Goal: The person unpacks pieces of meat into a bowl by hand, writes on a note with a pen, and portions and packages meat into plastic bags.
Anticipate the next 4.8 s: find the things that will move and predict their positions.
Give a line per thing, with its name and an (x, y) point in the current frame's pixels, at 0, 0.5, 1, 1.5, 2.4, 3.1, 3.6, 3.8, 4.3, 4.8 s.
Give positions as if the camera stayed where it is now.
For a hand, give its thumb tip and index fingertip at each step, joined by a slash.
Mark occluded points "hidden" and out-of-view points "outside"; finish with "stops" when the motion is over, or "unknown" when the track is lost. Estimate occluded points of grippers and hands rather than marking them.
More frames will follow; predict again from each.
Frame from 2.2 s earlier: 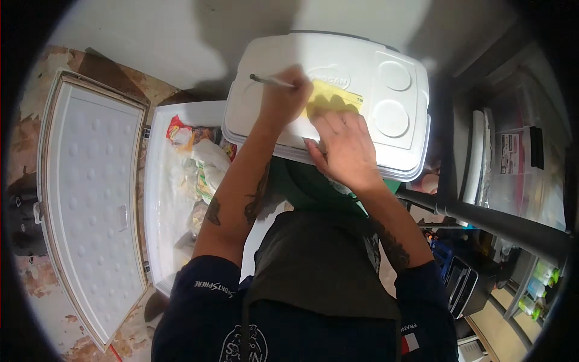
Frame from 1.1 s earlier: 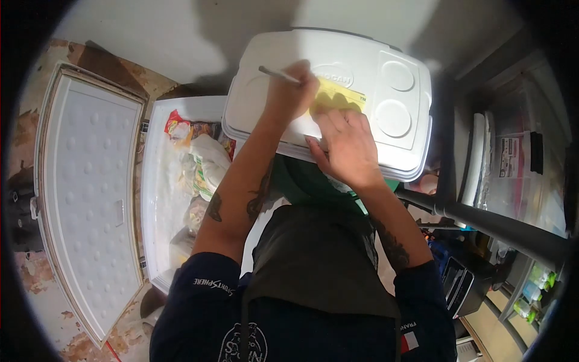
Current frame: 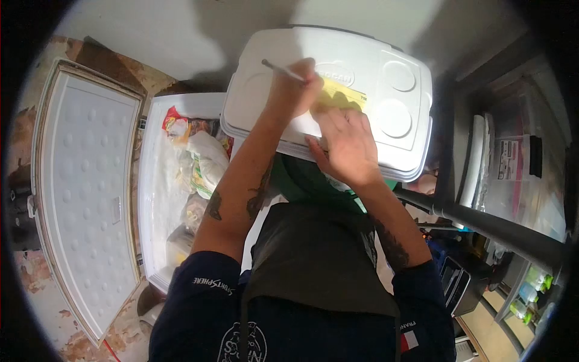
pen: (287, 72) (286, 72) (279, 72) (269, 72) (294, 71) (275, 64) (326, 91) (321, 103) hidden hidden
left hand: (313, 79)/(302, 82) (315, 79)/(303, 82) (312, 77)/(299, 82) (307, 72)/(294, 80) (322, 79)/(310, 83) (307, 67)/(300, 73) (320, 89)/(313, 82) (240, 112)/(251, 104) (245, 287)/(248, 287) (235, 340)/(236, 339)
right hand: (315, 139)/(320, 117) (314, 140)/(319, 117) (314, 139)/(319, 117) (315, 140)/(320, 118) (319, 145)/(321, 117) (318, 142)/(322, 116) (326, 148)/(327, 124) (328, 145)/(335, 124) outside outside

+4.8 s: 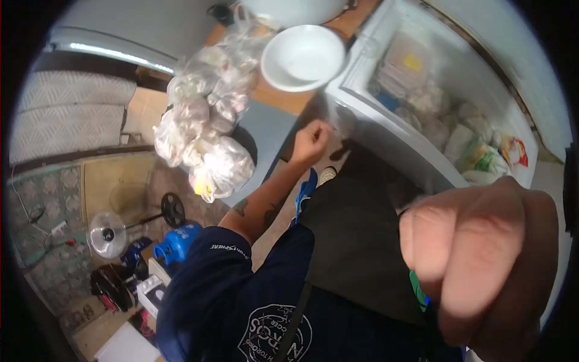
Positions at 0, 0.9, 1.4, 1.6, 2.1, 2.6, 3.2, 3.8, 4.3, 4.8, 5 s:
translucent carrier bag with yellow label: (222, 168) (222, 167) (239, 180) (236, 183) (243, 181) (252, 162) (241, 149) (243, 133) (248, 141) (266, 139) (266, 137)
left hand: (327, 129)/(327, 130) (218, 174)/(209, 179) (204, 168)/(210, 172) (180, 178)/(183, 182) (204, 178)/(203, 179) (193, 166)/(193, 165) (195, 165)/(191, 177) (204, 157)/(204, 152) (219, 188)/(184, 154) (225, 190)/(214, 155) (241, 181)/(225, 153)
right hand: (421, 256)/(424, 300) (232, 229)/(241, 235) (244, 169)/(235, 147) (235, 170)/(221, 158) (236, 160)/(227, 159) (242, 132)/(239, 133) (226, 102)/(223, 102) (218, 78)/(223, 80) (230, 54)/(232, 59) (233, 114)/(232, 115) (225, 110)/(220, 111)

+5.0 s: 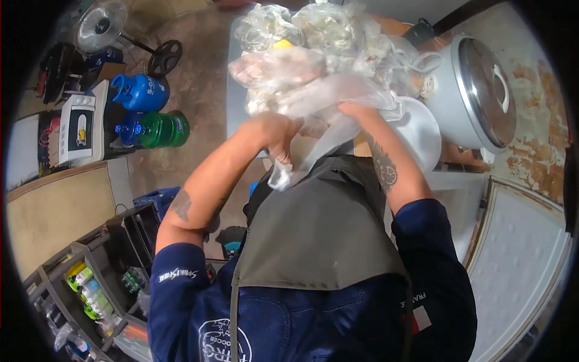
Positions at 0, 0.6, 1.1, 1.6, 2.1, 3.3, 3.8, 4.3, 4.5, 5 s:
translucent carrier bag with yellow label: (315, 129) (303, 136) (298, 123) stops
plastic-wrapped bundle of raw meat: (333, 110) (324, 110) (366, 123) (428, 155) (447, 156) (427, 141) (424, 148) (437, 137) (444, 136) (427, 138)
left hand: (287, 168)/(297, 123) (286, 111)/(300, 79) (376, 134)/(361, 91) (431, 172)/(419, 121) (456, 164)/(434, 137) (423, 144)/(426, 140) (421, 144)/(415, 147) (420, 151)/(418, 146) (430, 144)/(430, 139) (412, 171)/(404, 164)
right hand: (340, 96)/(333, 87) (369, 82)/(353, 87) (405, 100)/(384, 90) (449, 143)/(431, 124) (462, 159)/(462, 152) (434, 146)/(434, 143) (431, 138)/(428, 137) (456, 138)/(452, 134) (458, 156)/(455, 157) (439, 163)/(442, 155)

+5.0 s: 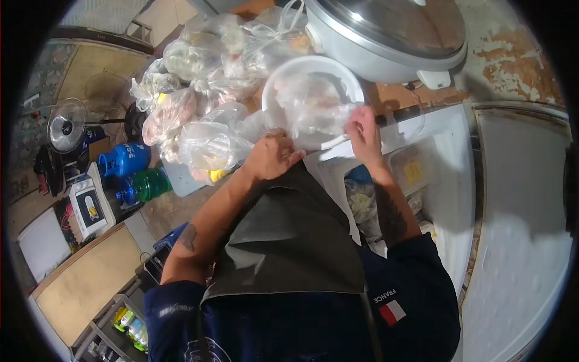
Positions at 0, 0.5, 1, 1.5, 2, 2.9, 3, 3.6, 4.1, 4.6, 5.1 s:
plastic-wrapped bundle of raw meat: (309, 105) (301, 107) (293, 102) (289, 104) (289, 104) (289, 104) (289, 104) (289, 104) (289, 104) (289, 104) (297, 97)
single piece of raw meat in plastic: hidden hidden (325, 103) (317, 128) (311, 135) (310, 129) (309, 128) (308, 124) (308, 122) (331, 132) (326, 114)
left hand: (301, 155)/(290, 152) (226, 152)/(230, 141) (301, 122)/(307, 105) (294, 137)/(287, 116) (294, 145)/(289, 115) (278, 132)/(294, 127) (278, 132)/(291, 128) (287, 127)/(289, 114) (290, 131)/(281, 111) (226, 172)/(226, 165) (289, 117)/(303, 95)
right hand: (348, 124)/(350, 112) (346, 107)/(342, 83) (385, 110)/(359, 93) (371, 134)/(341, 106) (345, 155)/(332, 110) (336, 138)/(338, 119) (334, 136)/(341, 120) (326, 139)/(322, 124) (328, 129)/(321, 112) (343, 133)/(343, 120) (324, 113)/(330, 108)

